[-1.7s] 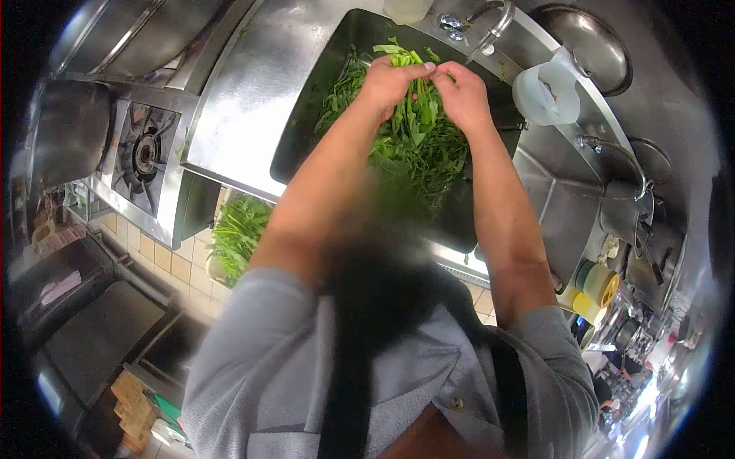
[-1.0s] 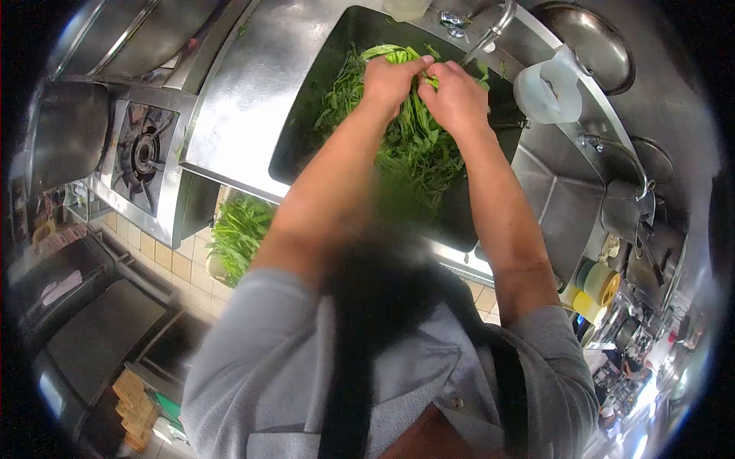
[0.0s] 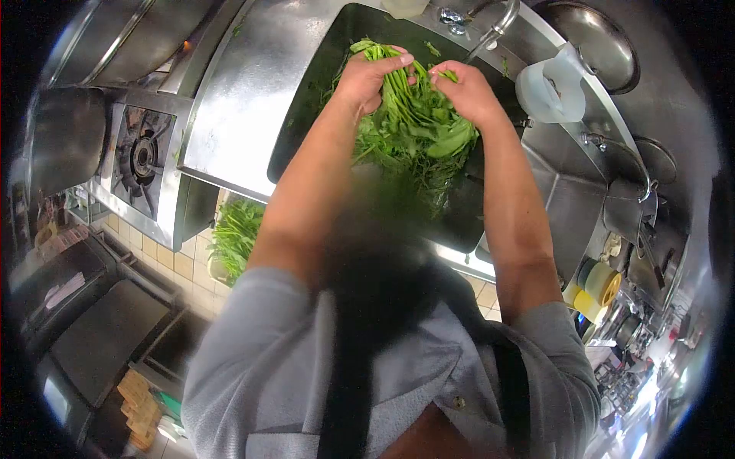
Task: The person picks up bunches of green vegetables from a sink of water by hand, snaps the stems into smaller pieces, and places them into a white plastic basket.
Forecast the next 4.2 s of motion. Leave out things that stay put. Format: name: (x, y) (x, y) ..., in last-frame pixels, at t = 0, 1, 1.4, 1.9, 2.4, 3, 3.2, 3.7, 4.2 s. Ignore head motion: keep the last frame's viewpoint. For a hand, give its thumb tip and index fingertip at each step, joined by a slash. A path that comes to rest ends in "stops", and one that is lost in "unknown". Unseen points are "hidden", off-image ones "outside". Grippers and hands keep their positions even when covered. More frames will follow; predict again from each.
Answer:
bunch of long-stemmed greens: (399, 87) (392, 83) (394, 81) (384, 81) (403, 83) (408, 80) (401, 80) (414, 84) (411, 83)
bundle of leafy green sprigs: (452, 129) (472, 109) (469, 111) (463, 97) (452, 112) (471, 119) (465, 120) (451, 126) (462, 127)
left hand: (409, 52)/(407, 52) (400, 40)/(394, 43) (404, 40)/(397, 43) (389, 43)/(386, 46) (416, 46)/(412, 47) (434, 50)/(432, 47) (421, 49)/(417, 47) (435, 49)/(429, 49) (418, 42)/(415, 43)
right hand: (434, 79)/(431, 73) (476, 56)/(479, 54) (447, 57)/(445, 51) (491, 47)/(481, 46) (452, 47)/(451, 48) (444, 59)/(448, 53) (464, 59)/(468, 53) (438, 61)/(439, 58) (435, 66)/(439, 62)

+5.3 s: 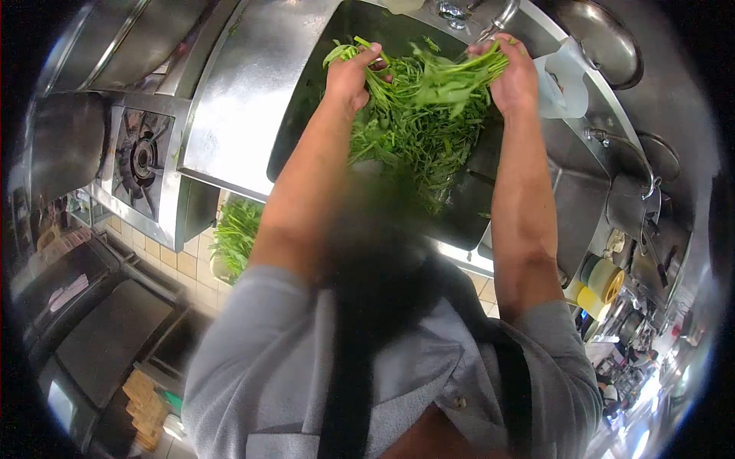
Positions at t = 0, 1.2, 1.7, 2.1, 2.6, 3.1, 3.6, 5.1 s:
bunch of long-stemmed greens: (377, 80) (415, 82) (415, 82) (420, 80) (382, 77) (404, 84) (414, 87) (414, 90)
bundle of leafy green sprigs: (462, 80) (459, 112) (464, 133) (476, 129) (468, 95) (454, 132) (464, 128) (463, 132)
left hand: (379, 44)/(373, 47) (430, 48)/(429, 45) (423, 41)/(424, 46) (430, 53)/(424, 47) (387, 39)/(382, 38) (412, 41)/(400, 45) (435, 56)/(428, 53) (425, 66)/(415, 62)
right hand: (502, 35)/(496, 32) (464, 51)/(460, 53) (430, 81)/(430, 73) (451, 68)/(449, 64) (500, 52)/(491, 49) (418, 80)/(425, 69) (438, 70)/(442, 64) (442, 72)/(443, 71)

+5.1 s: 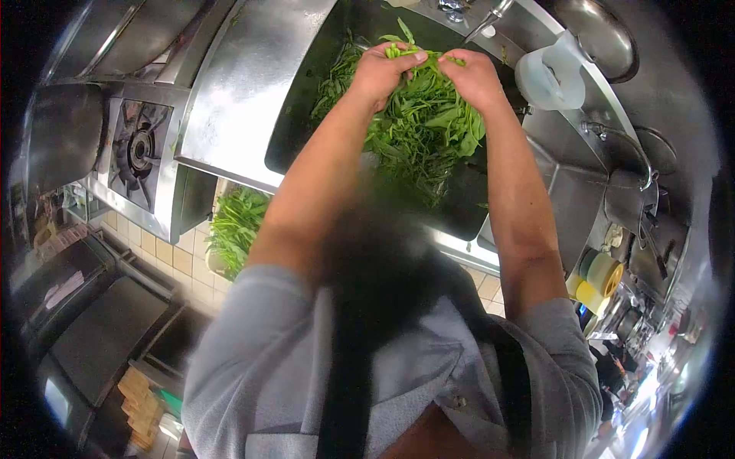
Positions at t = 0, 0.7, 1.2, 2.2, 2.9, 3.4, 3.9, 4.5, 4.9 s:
bunch of long-stemmed greens: (413, 78) (390, 73) (418, 67) (414, 70) (413, 76) (417, 72) (414, 63) (423, 63) (429, 53)
bundle of leafy green sprigs: (462, 119) (439, 74) (468, 127) (492, 122) (470, 112) (456, 119) (444, 99) (439, 99) (457, 105)
left hand: (425, 54)/(415, 50) (404, 51)/(396, 50) (418, 33)/(418, 28) (415, 40)/(417, 38) (426, 58)/(424, 50) (426, 44)/(423, 45) (420, 41)/(416, 45) (441, 41)/(431, 48) (447, 34)/(442, 37)
right hand: (442, 61)/(442, 61) (458, 13)/(449, 18) (442, 74)/(447, 70) (477, 68)/(482, 59) (451, 60)/(451, 55) (433, 63)/(436, 54) (461, 43)/(453, 44) (444, 50)/(444, 52) (440, 56)/(447, 47)

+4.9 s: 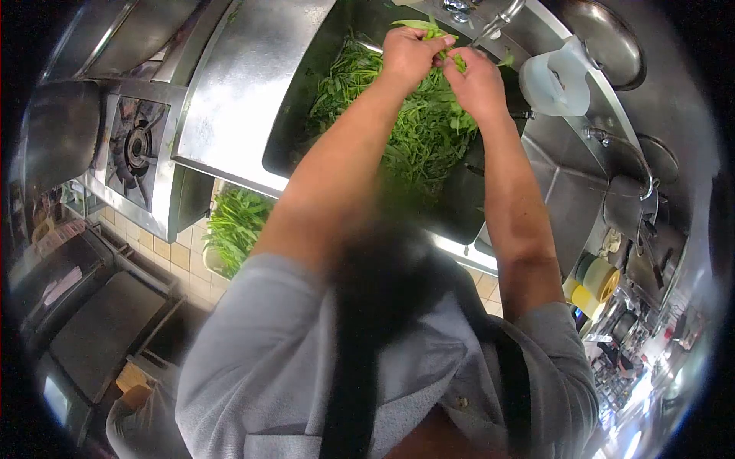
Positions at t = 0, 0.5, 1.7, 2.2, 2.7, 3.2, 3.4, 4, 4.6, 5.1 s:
bunch of long-stemmed greens: (432, 55) (477, 55) hidden hidden hidden hidden hidden hidden hidden hidden
bundle of leafy green sprigs: (459, 109) (504, 109) (510, 115) (466, 79) (341, 127) (234, 239) (228, 234) stops
left hand: (451, 37)/(446, 39) (492, 24)/(500, 26) (424, 111)/(405, 89) (469, 107)/(449, 91) (360, 143)/(338, 125) (233, 236)/(214, 241) (245, 240)/(224, 259) (241, 263)/(213, 268) (280, 121)/(235, 96) (275, 120)/(233, 99)
right hand: (444, 59)/(451, 49) (549, 85)/(537, 78) (545, 82)/(537, 76) (467, 64)/(466, 50) (450, 58)/(448, 41) (469, 155)/(468, 143) (474, 162)/(475, 149) (464, 129)/(464, 118) (373, 144)/(366, 135) (339, 135)/(335, 125)

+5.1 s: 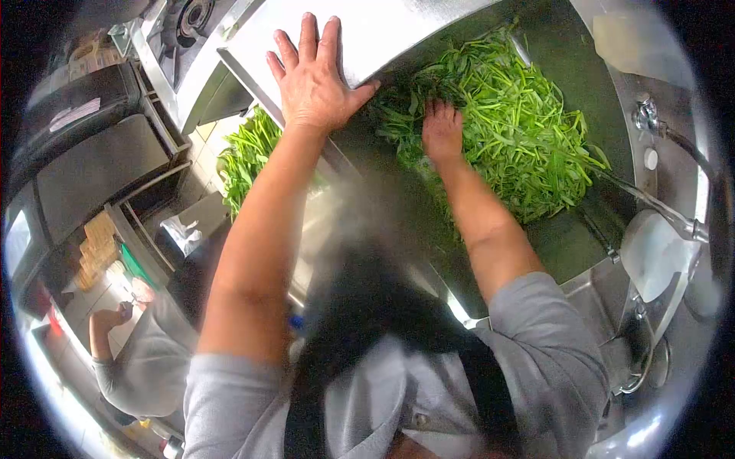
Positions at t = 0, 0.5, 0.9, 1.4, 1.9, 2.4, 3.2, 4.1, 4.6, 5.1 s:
bunch of long-stemmed greens: hidden hidden (550, 111) (571, 172) (586, 184) (604, 235) (609, 240) (597, 182) (571, 148) (572, 133)
right hand: (431, 119)/(432, 105) (441, 177)/(448, 169) (562, 151)/(567, 144) (583, 207)/(590, 189) (566, 210)/(618, 191) (598, 252)/(630, 228) (605, 264)/(631, 239) (617, 193)/(626, 186) (632, 158)/(620, 150) (625, 177)/(635, 164)

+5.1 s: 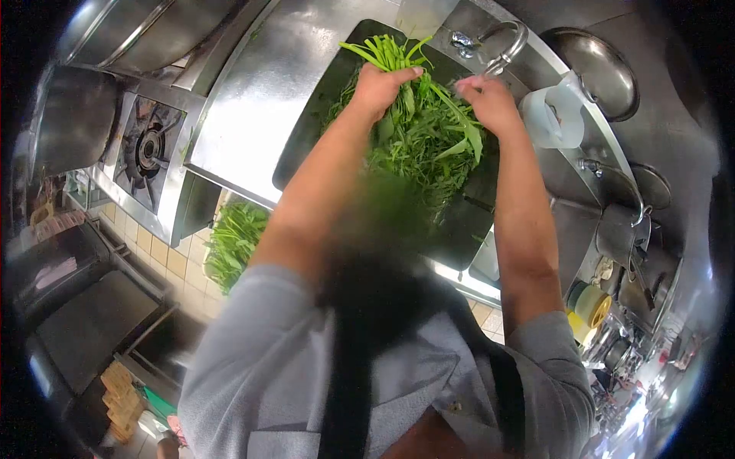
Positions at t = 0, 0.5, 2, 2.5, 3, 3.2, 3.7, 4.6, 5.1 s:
bunch of long-stemmed greens: (402, 92) (403, 97) (422, 80) (414, 93) (419, 108) (382, 106) (434, 84) (411, 118) (391, 120)
bundle of leafy green sprigs: (466, 132) (465, 136) (473, 124) (455, 117) (457, 129) (469, 111) (465, 117) (469, 134) (463, 111)
left hand: (421, 69)/(414, 64) (420, 78)/(413, 73) (440, 66)/(438, 56) (433, 74)/(429, 66) (436, 98)/(434, 85) (398, 95)/(394, 90) (457, 76)/(451, 63) (429, 105)/(429, 86) (403, 101)/(407, 91)
right hand: (462, 87)/(466, 76) (469, 77)/(465, 76) (471, 80)/(477, 67) (466, 78)/(460, 79) (448, 78)/(448, 76) (494, 68)/(486, 73) (467, 59)/(463, 63) (459, 81)/(459, 82) (476, 73)/(469, 75)

